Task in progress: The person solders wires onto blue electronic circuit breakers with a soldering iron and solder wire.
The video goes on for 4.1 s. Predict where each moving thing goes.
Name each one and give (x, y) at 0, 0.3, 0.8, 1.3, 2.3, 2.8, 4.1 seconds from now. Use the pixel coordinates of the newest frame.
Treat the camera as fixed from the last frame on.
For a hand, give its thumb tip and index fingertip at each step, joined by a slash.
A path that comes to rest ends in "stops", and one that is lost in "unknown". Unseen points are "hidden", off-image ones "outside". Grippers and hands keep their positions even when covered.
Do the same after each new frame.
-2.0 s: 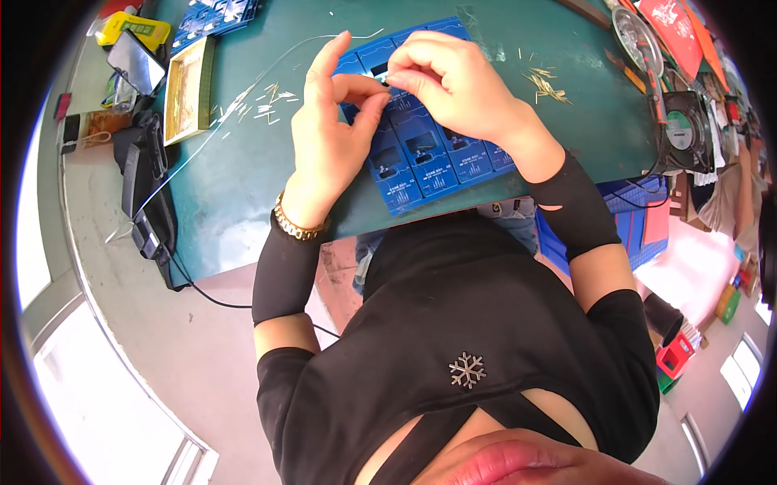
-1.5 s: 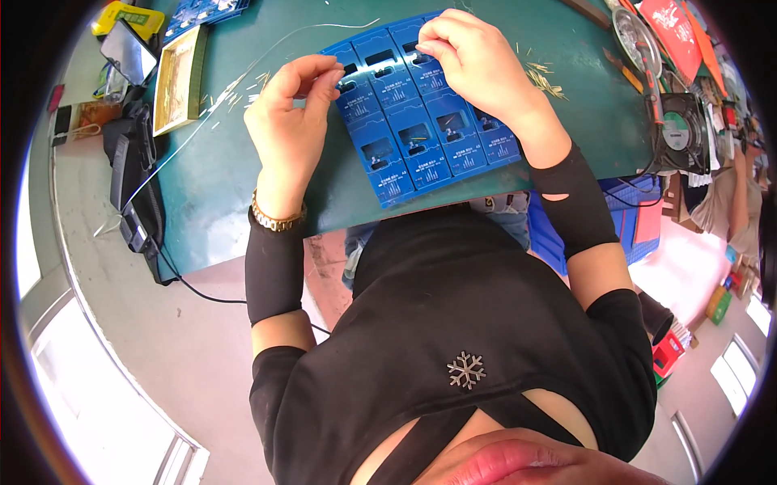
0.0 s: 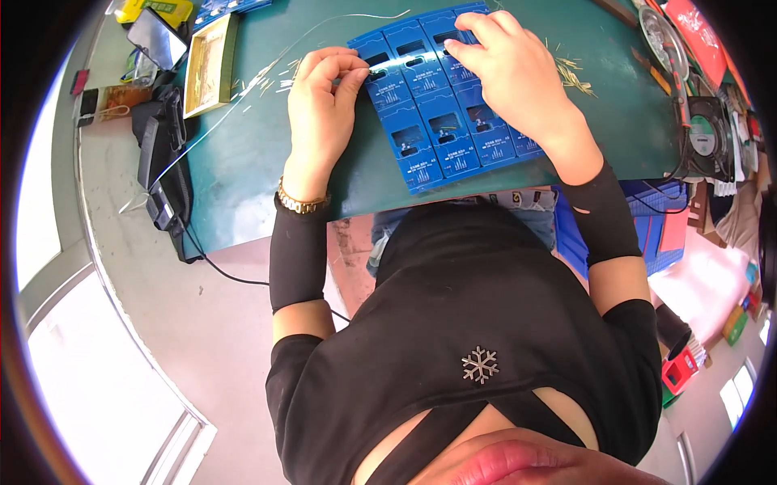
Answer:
left hand: (363, 70)/(362, 68) (364, 68)/(363, 66) (370, 85)/(366, 65) (360, 88)/(362, 62) (367, 69)/(362, 67) stops
right hand: (479, 57)/(457, 43) (497, 56)/(474, 35) (567, 50)/(558, 33) (565, 57)/(553, 43) (565, 26)/(557, 20) (465, 29)/(453, 13) (466, 35)/(473, 12)

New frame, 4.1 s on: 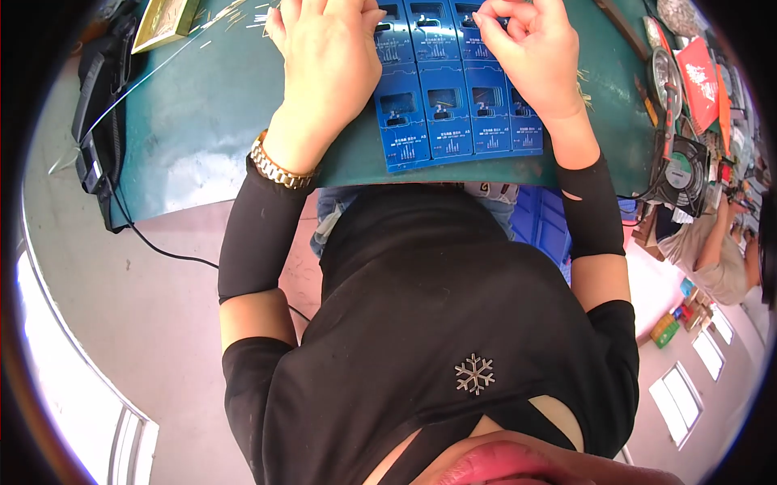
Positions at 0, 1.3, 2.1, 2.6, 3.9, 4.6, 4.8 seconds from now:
small thin metal wire pin: (385, 17) (398, 27) hidden hidden hidden hidden hidden
left hand: (365, 17)/(367, 5) (386, 28)/(379, 23) (314, 3)/(318, 3) (322, 4)/outside (335, 14)/(344, 1) (348, 24)/outside (350, 23)/outside
right hand: (488, 14)/outside outside (487, 10)/outside (460, 3)/outside (470, 22)/(471, 14) (466, 22)/(462, 17) (471, 23)/(470, 14)

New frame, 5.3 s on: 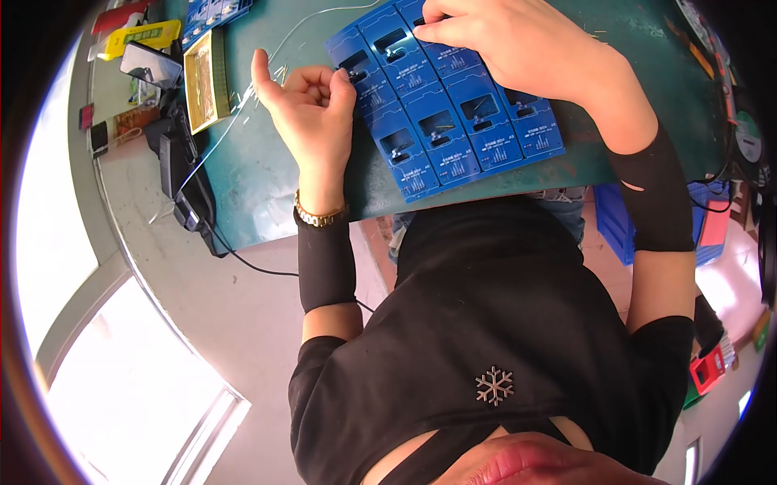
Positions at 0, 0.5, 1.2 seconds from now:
left hand: (344, 73)/(262, 57) (339, 75)/(269, 54) (350, 75)/(345, 70)
right hand: (464, 39)/(438, 35) (446, 27)/outside outside

